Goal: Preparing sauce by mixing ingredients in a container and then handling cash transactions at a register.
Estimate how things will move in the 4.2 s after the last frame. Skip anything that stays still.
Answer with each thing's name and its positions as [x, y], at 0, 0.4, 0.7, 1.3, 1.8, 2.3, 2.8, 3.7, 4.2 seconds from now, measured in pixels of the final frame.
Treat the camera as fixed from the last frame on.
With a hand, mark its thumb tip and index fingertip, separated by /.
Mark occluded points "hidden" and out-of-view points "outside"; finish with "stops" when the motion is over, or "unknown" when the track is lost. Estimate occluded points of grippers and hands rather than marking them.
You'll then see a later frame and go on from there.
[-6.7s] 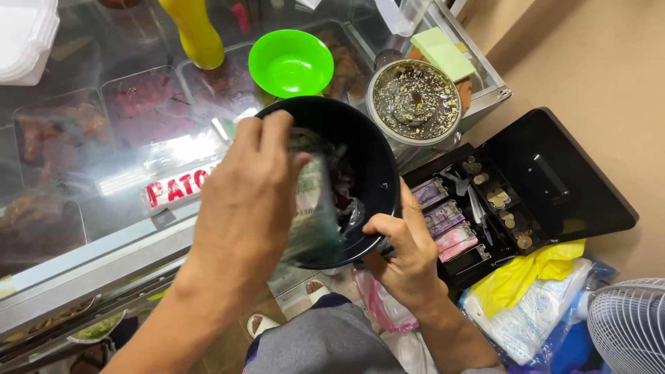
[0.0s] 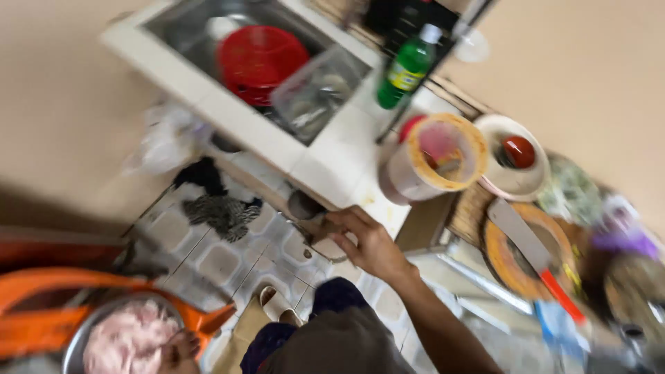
translucent plastic sauce container: [432, 160] [432, 160] [432, 160] [408, 162] [396, 167] [401, 166] [375, 165] stops
round red container lid: [412, 130] [412, 130] [412, 130] [412, 130] [430, 133] [465, 135] [403, 138] [405, 139] [403, 144]
left hand: [193, 346]/[198, 345] [223, 195]/[227, 200] [350, 138]/[360, 145] [382, 120]/[386, 124] [388, 119]/[388, 125] [394, 169]/[382, 122] [385, 174]/[382, 107] stops
right hand: [337, 237]/[332, 221] [523, 149]/[483, 145] [489, 156]/[455, 159] [424, 170]/[414, 175] [437, 137]/[451, 130] [478, 130]/[475, 120] [405, 132]/[404, 124] [406, 134]/[407, 124] [403, 131]/[411, 125]

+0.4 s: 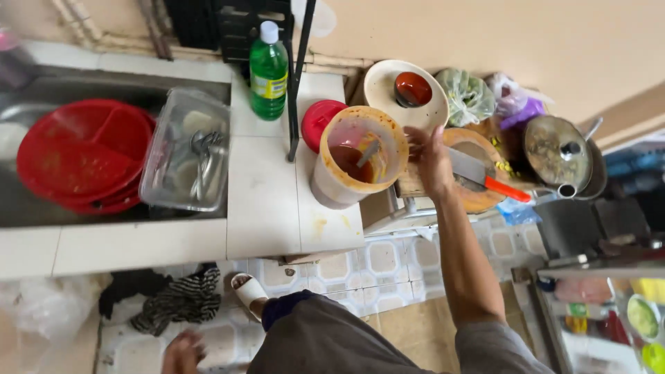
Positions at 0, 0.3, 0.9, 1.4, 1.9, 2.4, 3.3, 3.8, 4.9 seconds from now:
translucent plastic sauce container: [356, 156] [356, 156] [344, 183] [335, 192] [338, 188] [315, 204] [316, 202] [316, 202] [322, 200]
round red container lid: [320, 124] [320, 124] [320, 124] [335, 120] [380, 131] [329, 176] [331, 176] [331, 178] [329, 171]
left hand: [183, 336]/[190, 332] [278, 210]/[290, 202] [301, 180]/[300, 167] [302, 167]/[302, 164] [343, 218]/[295, 167] [338, 227]/[288, 158] [334, 227]/[289, 160] [335, 227]/[290, 159] [330, 235]/[289, 155]
right hand: [443, 127]/[401, 132] [418, 149]/[384, 158] [380, 217]/[363, 206] [345, 124]/[352, 108] [392, 125]/[382, 113] [331, 177]/[323, 165] [333, 178]/[326, 165] [325, 172]/[327, 157] [341, 181]/[327, 169]

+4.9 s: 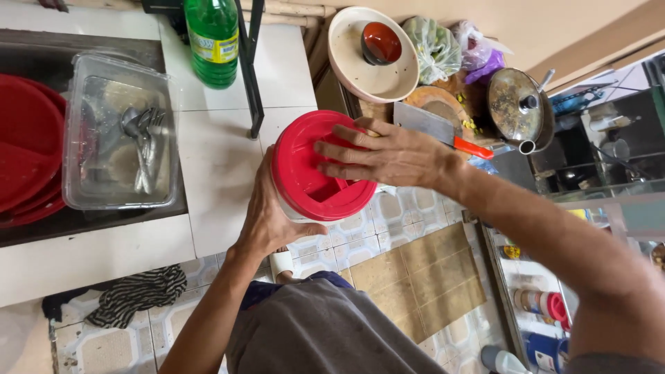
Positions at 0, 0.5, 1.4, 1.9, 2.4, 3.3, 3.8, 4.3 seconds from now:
translucent plastic sauce container: [309, 189] [316, 185] [381, 211] [514, 340] outside [624, 373] [645, 342] hidden
round red container lid: [324, 165] [325, 161] [391, 167] [578, 345] outside outside outside hidden
left hand: [330, 235]/[273, 147] [346, 231]/[279, 150] unknown
right hand: [343, 179]/[325, 166] [334, 198]/[323, 173] [410, 162]/[380, 159] [540, 352]/[527, 340] outside outside [649, 351]/[644, 356] [635, 349]/[629, 349]

